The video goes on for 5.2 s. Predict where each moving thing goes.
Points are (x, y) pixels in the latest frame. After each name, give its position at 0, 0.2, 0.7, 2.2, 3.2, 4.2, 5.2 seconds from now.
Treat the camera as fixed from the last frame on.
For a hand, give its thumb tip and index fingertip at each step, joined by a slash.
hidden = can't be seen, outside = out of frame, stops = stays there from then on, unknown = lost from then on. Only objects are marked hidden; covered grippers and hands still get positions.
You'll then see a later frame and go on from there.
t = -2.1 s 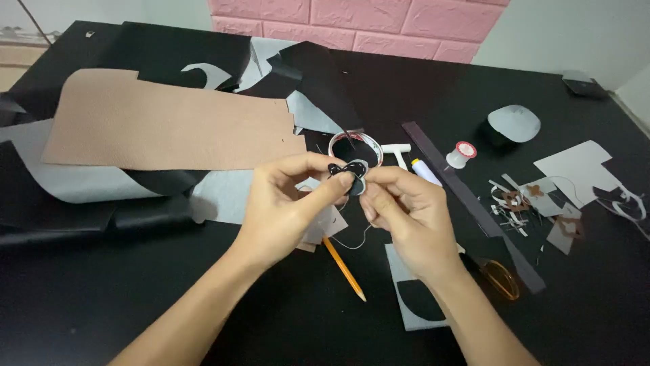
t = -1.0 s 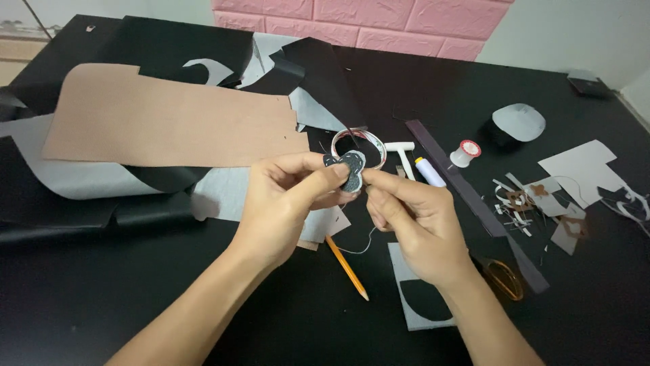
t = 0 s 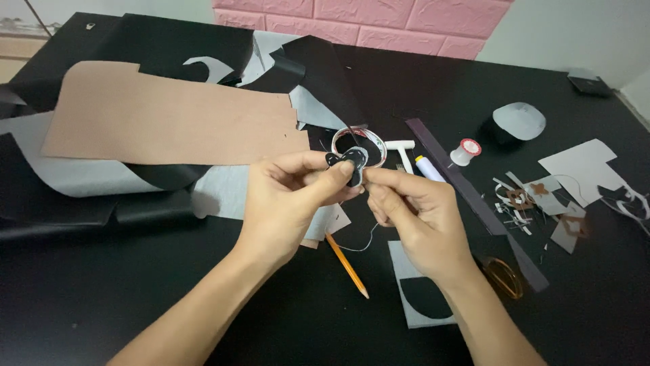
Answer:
small black stitched leather flower: (350, 166) (352, 167) (355, 169) (358, 169) (365, 164) (358, 181) (283, 130)
sewing needle with white thread: (364, 180) (365, 181) (366, 182) (365, 178) (364, 186) (367, 179) (454, 157)
left hand: (348, 169)/(353, 163) (350, 170)/(356, 166) (355, 173)/(358, 169) (350, 169)/(353, 168) (333, 150)/(351, 133) (357, 181)/(360, 182) (281, 130)/(276, 121)
right hand: (373, 190)/(353, 174) (374, 190)/(353, 184) (372, 190)/(356, 191) (371, 185)/(378, 187) (369, 183)/(364, 191) (369, 177)/(368, 178) (455, 161)/(449, 158)

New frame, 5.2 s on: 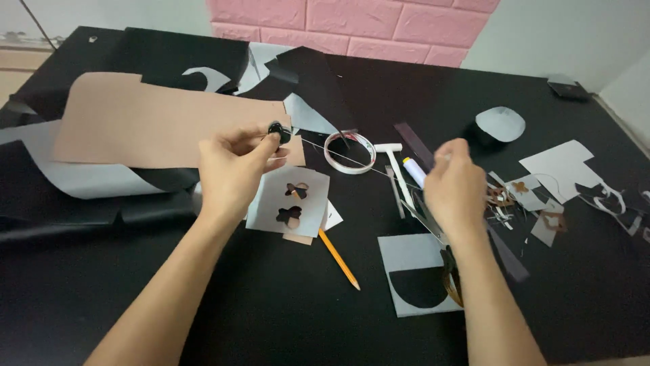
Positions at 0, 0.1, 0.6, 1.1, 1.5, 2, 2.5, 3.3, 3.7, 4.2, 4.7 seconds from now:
small black stitched leather flower: (278, 133) (272, 129) (287, 136) (338, 164) (329, 160) (345, 172) (325, 164) (338, 170) (340, 170) (350, 174) (350, 168)
sewing needle with white thread: (439, 158) (454, 155) (431, 148) (347, 175) (338, 179) (333, 194) (336, 190) (350, 177) (351, 177) stops
left hand: (277, 134)/(272, 126) (271, 131)/(268, 122) (293, 136)/(289, 128) (340, 171)/(344, 158) (331, 164)/(331, 153) (347, 176)/(341, 163) (336, 169)/(329, 164) (341, 176)/(341, 167) (342, 176)/(341, 168) (341, 179)/(347, 172) (336, 175)/(348, 163)
right hand: (440, 161)/(434, 158) (457, 156)/(452, 158) (442, 155)/(429, 144) (354, 184)/(345, 172) (344, 191)/(339, 179) (337, 196)/(330, 191) (345, 194)/(339, 190) (355, 182)/(348, 170) (360, 182)/(350, 172) (365, 183)/(352, 181) (364, 174)/(350, 176)

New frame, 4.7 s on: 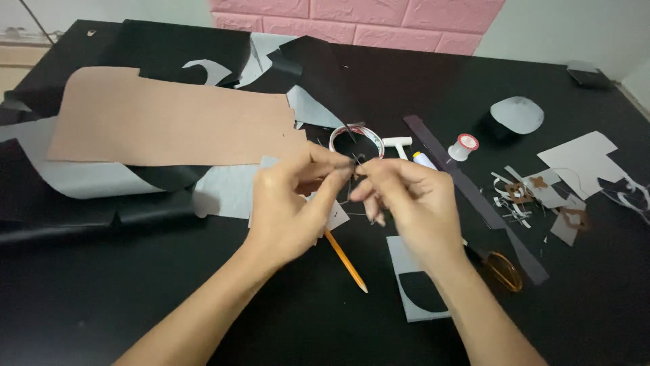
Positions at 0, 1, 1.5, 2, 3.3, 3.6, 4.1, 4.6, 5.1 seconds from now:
small black stitched leather flower: (354, 165) (361, 173) (341, 156) (356, 179) (236, 124) (251, 126) (339, 175) (303, 143) (275, 119)
sewing needle with white thread: (359, 170) (363, 177) (349, 174) (354, 192) (455, 142) (431, 141) (348, 189) (371, 174) (371, 173)
left hand: (339, 173)/(352, 160) (333, 181)/(358, 172) (337, 158)/(339, 147) (350, 180)/(356, 171) (231, 122)/(231, 122) (247, 121)/(245, 123) (333, 172)/(340, 169) (300, 140)/(304, 137) (273, 116)/(282, 119)
right hand: (369, 171)/(354, 172) (366, 178)/(348, 184) (403, 140)/(357, 158) (365, 168)/(346, 175) (451, 138)/(452, 143) (425, 147)/(435, 149) (349, 193)/(347, 185) (378, 177)/(369, 177) (377, 189)/(384, 157)

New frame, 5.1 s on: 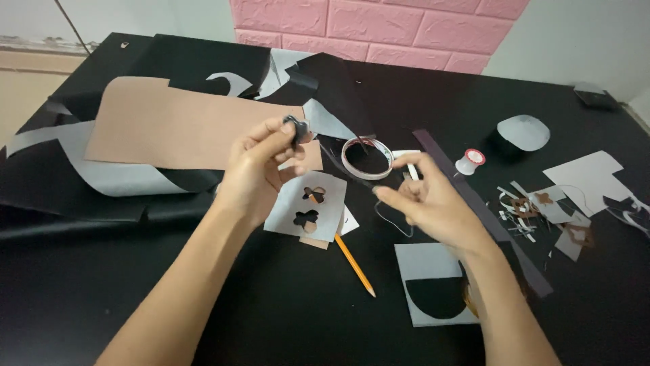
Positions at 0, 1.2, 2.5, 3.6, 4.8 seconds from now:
small black stitched leather flower: (296, 129) (361, 178) (364, 181) (374, 180) (363, 199)
sewing needle with white thread: (382, 183) (390, 155) (372, 182) (384, 188) (374, 183)
left hand: (294, 127)/(301, 130) (360, 177)/(363, 164) (363, 183)/(361, 170) (353, 199)/(379, 193) (363, 190)/(372, 183)
right hand: (387, 198)/(395, 168) (396, 169)/(384, 157) (377, 189)/(368, 184) (391, 186)/(382, 185) (373, 187)/(364, 187)

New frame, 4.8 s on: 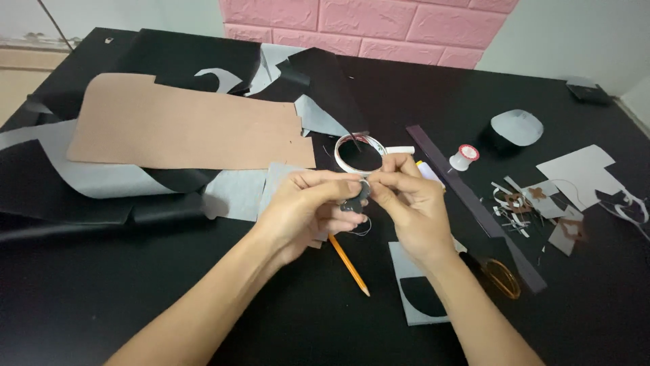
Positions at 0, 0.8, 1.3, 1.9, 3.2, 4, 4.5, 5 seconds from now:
small black stitched leather flower: (356, 197) (366, 195) (318, 151) (272, 128) (353, 195) (354, 179) stops
sewing needle with white thread: (368, 180) (375, 177) (432, 144) (429, 152) (357, 200) (366, 181) stops
left hand: (356, 187)/(365, 180) (362, 192)/(362, 182) (314, 149)/(307, 152) (264, 127)/(264, 125) (356, 189)/(356, 179) (352, 185)/(352, 176) stops
right hand: (366, 184)/(358, 185) (377, 174)/(375, 175) (443, 140)/(433, 147) (429, 159)/(429, 154) (361, 200)/(348, 192) (374, 190)/(363, 188) stops

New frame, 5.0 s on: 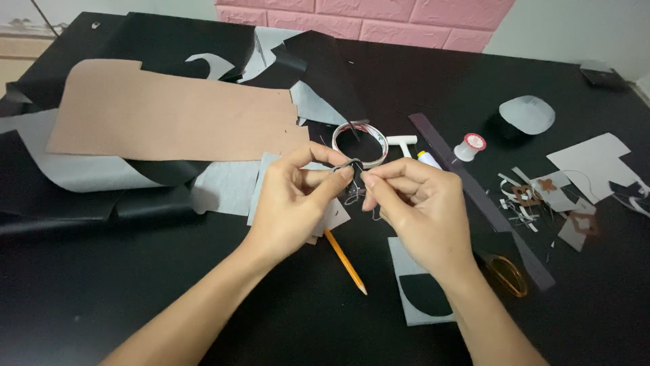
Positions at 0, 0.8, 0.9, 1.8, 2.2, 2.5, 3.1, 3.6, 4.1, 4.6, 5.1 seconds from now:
small black stitched leather flower: (351, 172) (352, 173) (352, 173) (349, 166) (353, 174) (360, 166) (340, 166) (261, 121) (310, 144) (342, 173) (343, 152)
sewing needle with white thread: (362, 173) (361, 175) (361, 175) (355, 170) (359, 170) (365, 163) (446, 139) (427, 150) (403, 144) (359, 177) (378, 161)
left hand: (345, 180)/(349, 169) (345, 176)/(352, 168) (346, 176)/(351, 171) (343, 164)/(351, 158) (340, 176)/(356, 169) (347, 174)/(355, 167) (340, 171)/(347, 167) (253, 112)/(257, 103) (303, 133)/(309, 127) (332, 162)/(342, 156) (350, 171)/(345, 140)
right hand: (372, 184)/(358, 176) (371, 186)/(359, 180) (372, 187)/(361, 184) (357, 187)/(343, 184) (361, 183)/(352, 180) (390, 150)/(366, 158) (456, 137)/(446, 152) (430, 150)/(431, 155) (405, 149)/(406, 145) (365, 183)/(361, 183) (384, 170)/(377, 170)

